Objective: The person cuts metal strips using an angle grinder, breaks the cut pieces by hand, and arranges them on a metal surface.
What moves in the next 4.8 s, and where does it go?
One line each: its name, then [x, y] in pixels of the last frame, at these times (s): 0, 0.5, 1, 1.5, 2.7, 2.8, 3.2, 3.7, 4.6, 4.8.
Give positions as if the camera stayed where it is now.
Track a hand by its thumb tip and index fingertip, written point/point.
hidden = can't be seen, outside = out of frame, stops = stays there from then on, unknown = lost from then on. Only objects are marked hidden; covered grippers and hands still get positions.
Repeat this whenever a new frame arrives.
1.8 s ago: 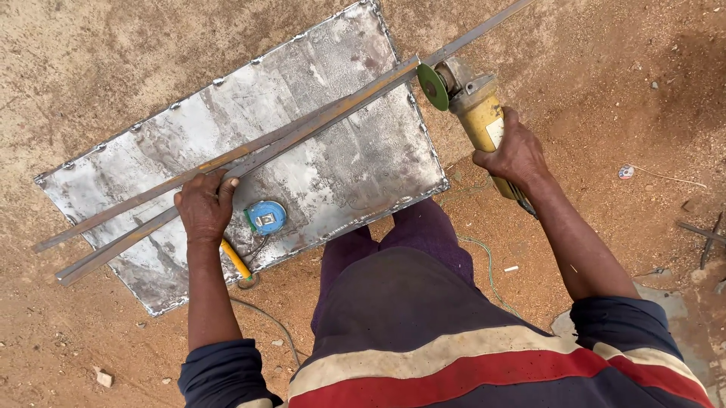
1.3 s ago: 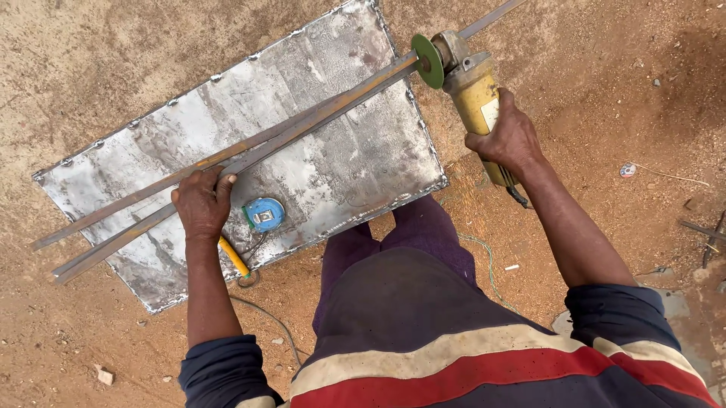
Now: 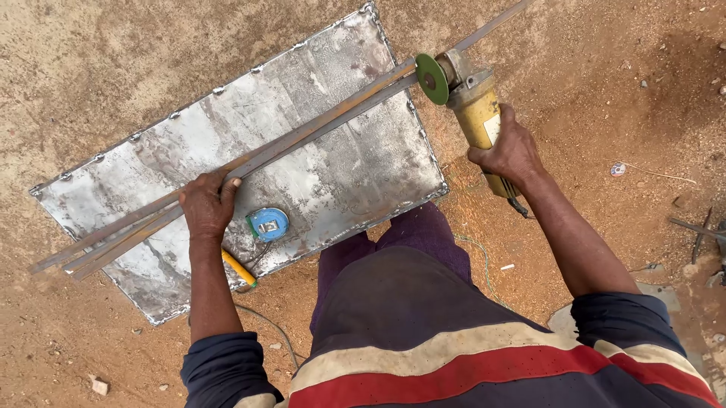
yellow angle grinder with green disc: [476, 113] [475, 115] [476, 109] [521, 146] [556, 153] [554, 153] [564, 172] [565, 180] [632, 181] [628, 174]
long rusty flat steel bar: [490, 26] [490, 26] [490, 26] [490, 26] [490, 26] [490, 26] [490, 26] [490, 26] outside outside
gray steel strip with rusty end: [243, 169] [243, 167] [247, 168] [239, 167] [160, 217] [133, 218] [168, 225] [132, 184] [438, 33] [426, 42]
gray flat steel strip: [237, 172] [237, 170] [240, 171] [232, 173] [159, 219] [134, 220] [176, 223] [214, 161] [238, 109] [238, 109]
left hand: [238, 180]/[226, 172] [237, 178]/[224, 169] [240, 179]/[228, 171] [237, 176]/[224, 174] [72, 320]/[27, 318] [89, 272]/[63, 265] [170, 236]/[158, 233] [146, 190]/[133, 189] [449, 29]/[448, 23] [442, 36]/[441, 33]
right hand: [476, 154]/[503, 105] [477, 157]/[502, 108] [475, 150]/[503, 102] [506, 176]/[527, 151] [532, 182]/[558, 159] [531, 183]/[557, 160] [539, 197]/[564, 179] [544, 203]/[564, 185] [613, 195]/[628, 186] [612, 185]/[626, 178]

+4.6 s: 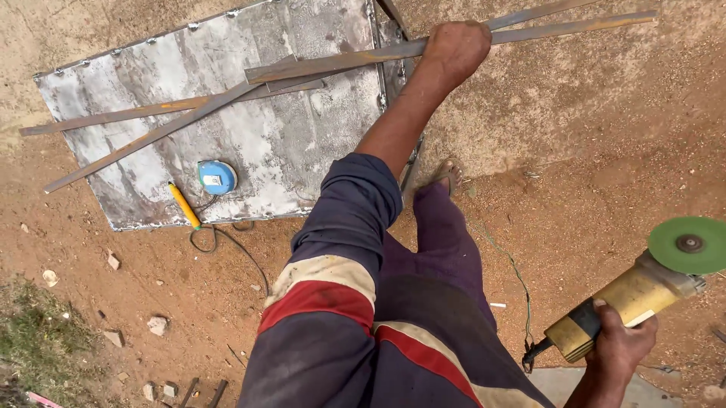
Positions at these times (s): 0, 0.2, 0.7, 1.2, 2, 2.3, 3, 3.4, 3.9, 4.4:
yellow angle grinder with green disc: [635, 295] [634, 285] [638, 265] [612, 201] [544, 163] [508, 177] [415, 220] [422, 215] [421, 201] [429, 201]
long rusty flat steel bar: [505, 20] [501, 27] [484, 38] [485, 41] [482, 59] [369, 118] [85, 222] [151, 164] [173, 161] [125, 200]
gray steel strip with rusty end: [454, 44] [442, 51] [427, 57] [426, 60] [421, 69] [309, 113] [102, 168] [122, 162] [124, 170] [114, 173]
left hand: [468, 42]/[470, 34] [463, 47]/[463, 41] [459, 47]/[461, 43] [455, 47]/[459, 45] [436, 67]/[439, 55] [351, 113]/[342, 93] [114, 179]/[109, 154] [114, 178]/[107, 157] [118, 186]/[111, 165] [115, 188]/[105, 160]
right hand: [601, 302]/[630, 296] [604, 291]/[632, 286] [606, 278]/[638, 266] [577, 234]/[601, 208] [515, 214]/[543, 168] [472, 230]/[510, 179] [387, 252]/[427, 216] [393, 245]/[433, 213] [394, 237]/[434, 199] [402, 236]/[438, 200]

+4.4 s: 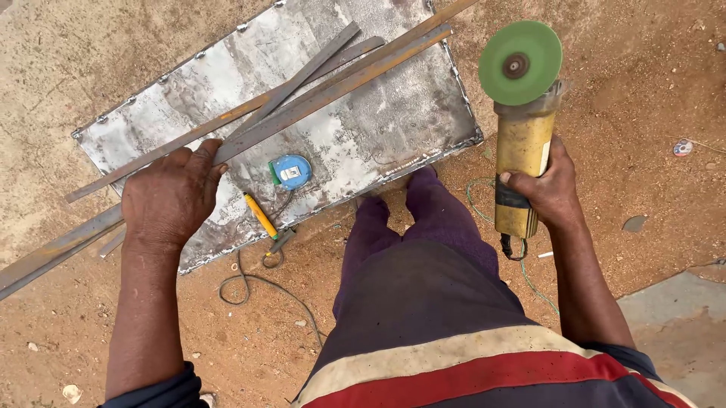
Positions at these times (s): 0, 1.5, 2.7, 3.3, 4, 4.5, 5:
yellow angle grinder with green disc: [524, 135] [388, 24] [484, 83] [484, 79] [483, 79] [494, 72] [494, 72]
long rusty flat steel bar: [363, 65] [457, 22] [487, 2] [492, 2] outside stops
gray steel strip with rusty end: [221, 155] [242, 161] [254, 150] [247, 160] [228, 137] [249, 121] [252, 127]
left hand: [222, 170]/[213, 143] [313, 142]/[291, 100] [332, 101]/[340, 73] [344, 99]/[349, 72] [249, 158]/[220, 156] [268, 141]/[238, 135] [269, 138]/[241, 132]
right hand: [505, 174]/[528, 137] [379, 74]/[390, 11] [492, 130]/[514, 72] [487, 126]/[515, 71] [487, 124]/[513, 66] [493, 116]/[523, 62] [492, 116]/[522, 61]

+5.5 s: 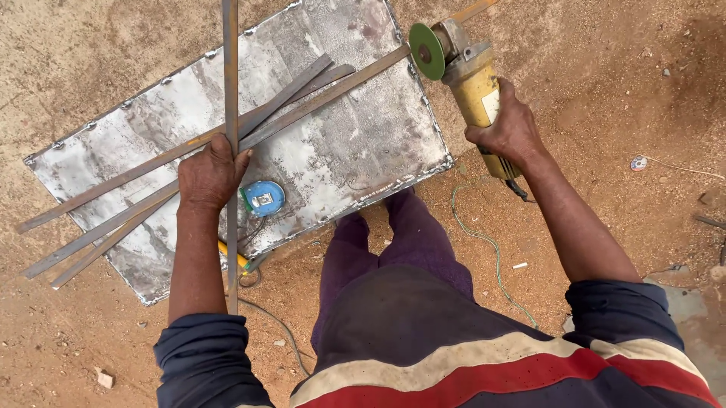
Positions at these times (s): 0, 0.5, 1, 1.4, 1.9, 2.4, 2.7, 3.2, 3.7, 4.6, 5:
yellow angle grinder with green disc: [475, 93] [477, 89] [474, 86] [477, 92] [475, 85] [476, 86] [491, 100] [433, 126] [450, 119] [530, 144] [490, 145]
long rusty flat steel bar: [471, 11] [471, 11] [471, 11] [471, 11] [471, 11] [471, 11] [471, 11] [471, 11] [471, 11] [471, 11] [441, 19]
gray steel strip with rusty end: [231, 142] [233, 138] [236, 138] [236, 137] [237, 138] [234, 137] [214, 150] [67, 233] [115, 240] [288, 161] [297, 170]
left hand: [251, 154]/[223, 150] [253, 152]/[224, 148] [255, 150]/[227, 147] [254, 151]/[226, 146] [256, 154]/[228, 147] [254, 151]/[225, 146] [235, 172]/[202, 174] [76, 250]/[53, 251] [134, 218]/[125, 207] [323, 146]/[330, 121] [226, 149]/[196, 156]
right hand: [475, 134]/[504, 79] [475, 131]/[507, 76] [471, 129]/[504, 73] [475, 133]/[507, 78] [472, 126]/[506, 70] [473, 129]/[504, 74] [481, 147]/[511, 99] [432, 172]/[443, 121] [446, 164]/[459, 119] [511, 185]/[533, 149] [478, 189]/[496, 143]

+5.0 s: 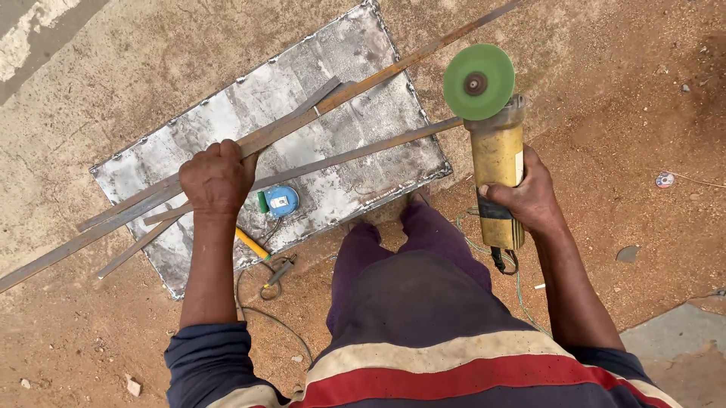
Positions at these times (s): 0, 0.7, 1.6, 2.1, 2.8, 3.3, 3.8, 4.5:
yellow angle grinder with green disc: [496, 150] [460, 63] [421, 51] [443, 44] [439, 40] [449, 39] [447, 40] [435, 47]
long rusty flat steel bar: [448, 40] [504, 15] [427, 35] [476, 3] [400, 3] outside outside [504, 36]
dark gray flat steel strip: [159, 196] [136, 251] [144, 243] [142, 226] [158, 252] [202, 231] [205, 262] [216, 171]
left hand: [256, 153]/[231, 158] [206, 205]/[190, 215] [157, 244]/[127, 255] [76, 275]/[41, 286] [151, 234]/[154, 258] [187, 210]/[197, 234] [126, 295]/[91, 337] [238, 134]/[231, 148]
right hand: [485, 190]/[502, 149] [448, 105]/[459, 66] [419, 65]/[407, 51] [451, 55]/[424, 51] [449, 54]/[425, 56] [464, 49]/[434, 52] [451, 57]/[429, 58] [444, 60]/[420, 63]

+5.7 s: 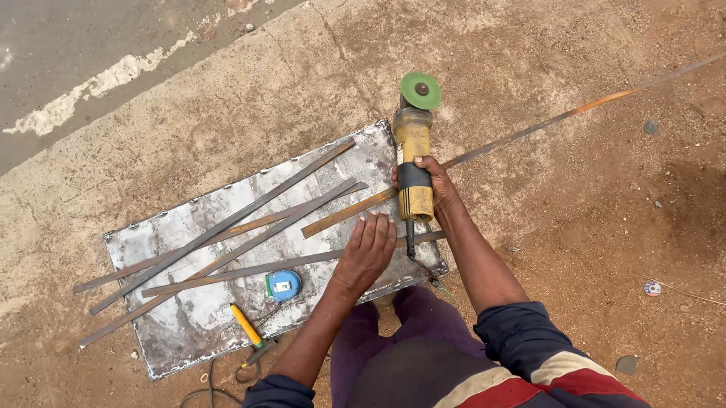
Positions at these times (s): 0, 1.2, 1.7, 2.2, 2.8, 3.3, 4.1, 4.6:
yellow angle grinder with green disc: [415, 148] [440, 119] [433, 119] [434, 121] [475, 171] [493, 217] [526, 239] [549, 250]
long rusty flat steel bar: [516, 136] [376, 165] [391, 167] [397, 176] [393, 198] [404, 212] [358, 225] [358, 225]
gray steel strip with rusty end: [297, 262] [297, 262] [297, 262] [297, 262] [297, 262] [297, 262] [315, 245] [285, 327]
left hand: [380, 243]/[384, 222] [174, 299]/[139, 319] [177, 272]/[166, 295] [194, 250]/[171, 235] [196, 272]/[182, 290] [215, 272]/[190, 297] [269, 258]/[269, 253] [284, 334]/[283, 312]
right hand: [415, 161]/[398, 162] [440, 130]/[431, 119] [430, 123]/[425, 117] [432, 134]/[423, 136] [472, 195]/[459, 180] [494, 257]/[478, 228] [522, 274]/[507, 248] [554, 270]/[531, 245]

